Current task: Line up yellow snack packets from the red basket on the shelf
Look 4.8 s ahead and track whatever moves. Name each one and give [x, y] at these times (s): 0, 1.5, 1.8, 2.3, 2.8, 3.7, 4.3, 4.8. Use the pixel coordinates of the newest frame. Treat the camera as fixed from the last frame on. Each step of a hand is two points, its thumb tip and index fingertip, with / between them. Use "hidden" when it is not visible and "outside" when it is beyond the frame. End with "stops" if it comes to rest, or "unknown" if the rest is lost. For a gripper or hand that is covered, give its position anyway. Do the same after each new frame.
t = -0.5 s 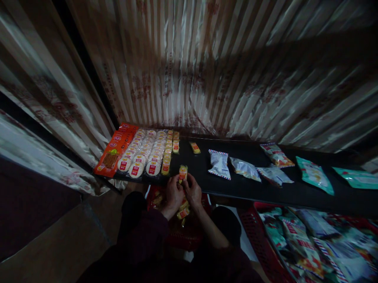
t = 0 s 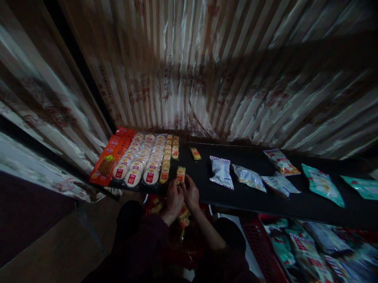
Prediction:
yellow snack packet with red label: [181, 175] [177, 159] stops
left hand: [178, 187]/[180, 179] [183, 168]/[182, 162] [186, 165]/[183, 158] [190, 162]/[187, 154] [190, 161]/[189, 155] [181, 169]/[180, 162] [180, 169]/[177, 163] unknown
right hand: [183, 182]/[184, 175] [180, 166]/[180, 160] [180, 166]/[180, 159] [179, 164]/[178, 157] [178, 163]/[178, 157] [181, 161]/[179, 157] [181, 161]/[179, 153] [182, 159]/[180, 150]

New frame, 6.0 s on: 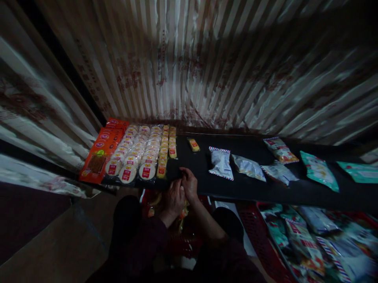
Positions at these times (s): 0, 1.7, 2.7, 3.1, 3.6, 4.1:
yellow snack packet with red label: hidden [180, 212] [179, 217] [177, 220] [175, 224] [174, 226]
left hand: [182, 187]/[183, 179] [179, 227]/[179, 212] [177, 227]/[176, 222] [178, 227]/[176, 225] [177, 231]/[176, 228] [177, 230]/[176, 226]

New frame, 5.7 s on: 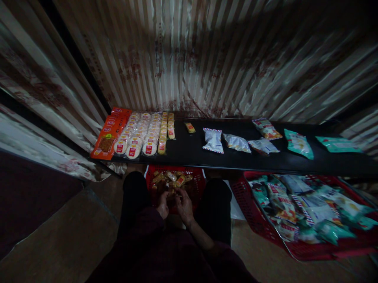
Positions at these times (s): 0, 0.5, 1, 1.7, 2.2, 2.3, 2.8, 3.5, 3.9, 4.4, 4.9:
yellow snack packet with red label: [171, 193] [175, 188] [178, 188] [181, 184] [179, 174] [178, 172] [176, 167] [175, 158] [175, 155] [174, 153] [175, 148]
left hand: [170, 191]/[173, 191] [176, 194]/[176, 190] [177, 197]/[176, 189] [178, 191]/[178, 187] [175, 181]/[177, 177] [174, 180]/[176, 174] [172, 176]/[175, 168] [171, 169]/[174, 161] [170, 165]/[174, 158] [170, 162]/[173, 156] [172, 160]/[176, 152]
right hand: [177, 196]/[174, 190] [178, 195]/[175, 192] [179, 193]/[177, 192] [183, 190]/[182, 186] [182, 180]/[182, 175] [181, 178]/[181, 173] [179, 172]/[180, 167] [178, 164]/[179, 159] [177, 160]/[179, 156] [177, 156]/[178, 153] [177, 153]/[180, 148]

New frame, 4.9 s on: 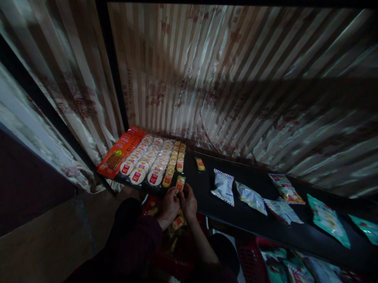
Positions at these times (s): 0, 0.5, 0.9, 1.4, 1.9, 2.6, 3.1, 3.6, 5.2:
yellow snack packet with red label: [180, 184] [180, 179] [180, 175] [180, 172] [179, 171] [179, 170] [179, 169] [179, 168] [178, 173]
left hand: [175, 198]/[180, 190] [175, 197]/[180, 186] [177, 194]/[181, 183] [178, 191]/[182, 178] [178, 189]/[181, 177] [178, 188]/[180, 175] stops
right hand: [182, 190]/[186, 184] [182, 184]/[185, 179] [182, 182]/[184, 177] [182, 178]/[183, 174] [182, 176]/[182, 171] [183, 171]/[182, 168] [182, 171]/[182, 169] [182, 170]/[182, 167] [166, 233]/[162, 226]

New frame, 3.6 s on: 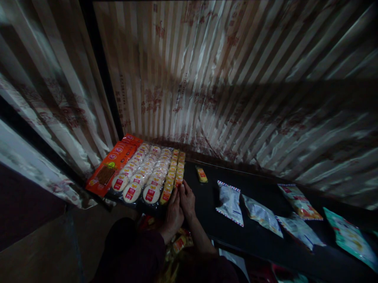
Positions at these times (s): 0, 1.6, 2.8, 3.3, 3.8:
right hand: [182, 185]/[182, 180] [165, 263]/[161, 253] [161, 260]/[158, 261] [162, 266]/[161, 259] [160, 271]/[156, 268]

